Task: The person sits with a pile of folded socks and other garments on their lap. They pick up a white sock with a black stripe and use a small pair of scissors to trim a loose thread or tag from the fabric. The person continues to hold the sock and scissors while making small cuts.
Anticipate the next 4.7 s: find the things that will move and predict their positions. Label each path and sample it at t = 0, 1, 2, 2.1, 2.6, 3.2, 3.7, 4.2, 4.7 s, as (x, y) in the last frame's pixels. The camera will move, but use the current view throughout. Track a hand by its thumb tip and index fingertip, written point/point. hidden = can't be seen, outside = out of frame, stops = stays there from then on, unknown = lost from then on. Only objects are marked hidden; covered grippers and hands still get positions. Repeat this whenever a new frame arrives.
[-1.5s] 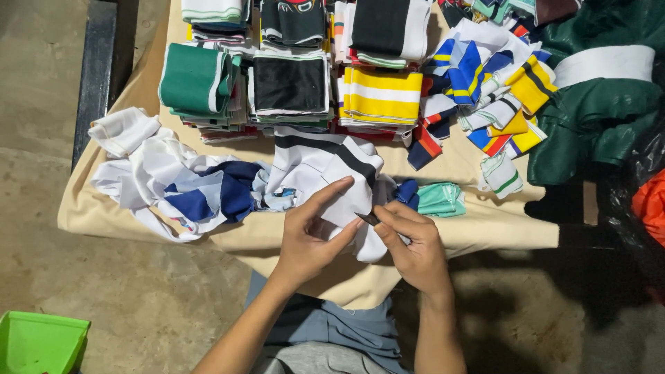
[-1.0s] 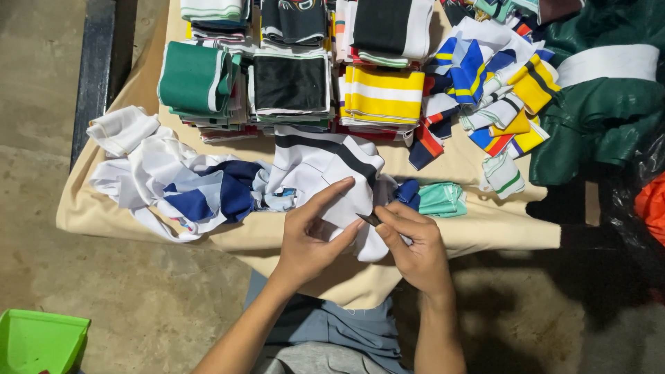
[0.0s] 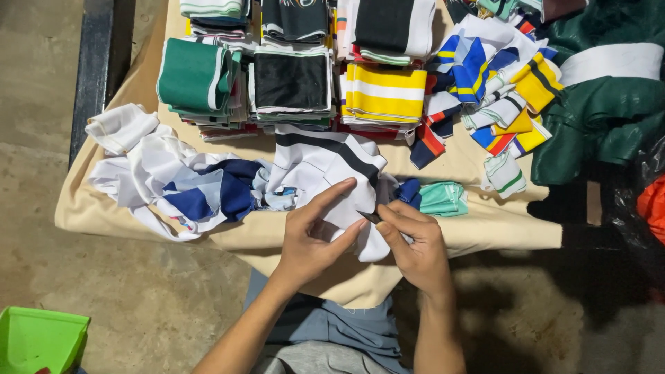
small thread scissors: (380, 221) (378, 218) (378, 218) (378, 219) (378, 220) (378, 219) (378, 219) (379, 217) (403, 205)
left hand: (364, 225)/(350, 179) (367, 229)/(355, 184) (369, 233)/(357, 183) (370, 233)/(357, 183) (371, 236)/(358, 183) (373, 235)/(362, 183) (375, 234)/(364, 182) (371, 231)/(359, 180) (361, 225)/(337, 168)
right hand: (379, 219)/(367, 205) (376, 217)/(362, 211) (379, 219)/(365, 212) (379, 219)/(365, 212) (379, 220)/(365, 209) (379, 219)/(364, 220) (377, 217)/(363, 224) (378, 215)/(362, 222) (383, 208)/(380, 203)

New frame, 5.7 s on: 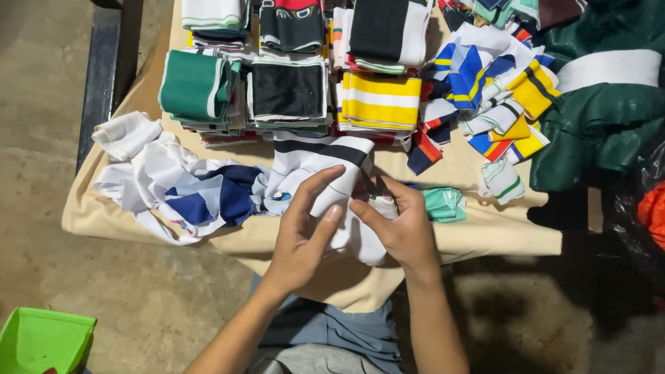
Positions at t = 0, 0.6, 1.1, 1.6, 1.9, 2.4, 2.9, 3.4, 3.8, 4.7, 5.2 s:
small thread scissors: (378, 198) (380, 205) (381, 205) (383, 180) (392, 170) (381, 177) (373, 183) (377, 186) (371, 190) stops
left hand: (338, 208)/(337, 167) (342, 206)/(314, 148) (353, 202)/(341, 177) (348, 197)/(353, 183) (347, 176)/(351, 159) (347, 179)/(349, 162) (344, 180)/(342, 161) (347, 186)/(345, 159) (348, 190)/(352, 163) stops
right hand: (349, 204)/(351, 191) (356, 204)/(359, 208) (356, 207)/(360, 214) (354, 182)/(354, 180) (371, 162)/(366, 164) (375, 174)/(361, 171) (369, 177)/(361, 171) (375, 181)/(363, 176) (366, 189)/(358, 179) stops

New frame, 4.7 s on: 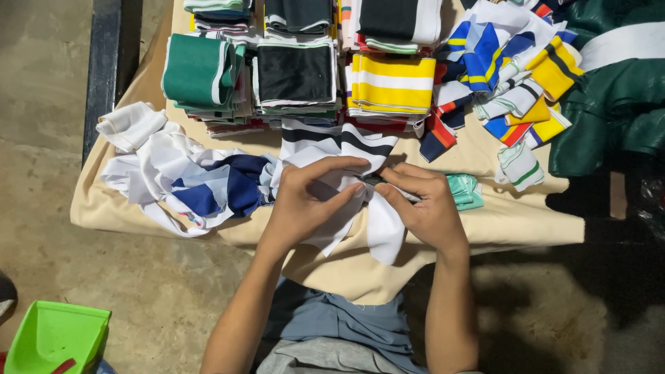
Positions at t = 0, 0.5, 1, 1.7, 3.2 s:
right hand: (379, 185)/(370, 174) (380, 184)/(370, 177) (380, 185)/(370, 185) stops

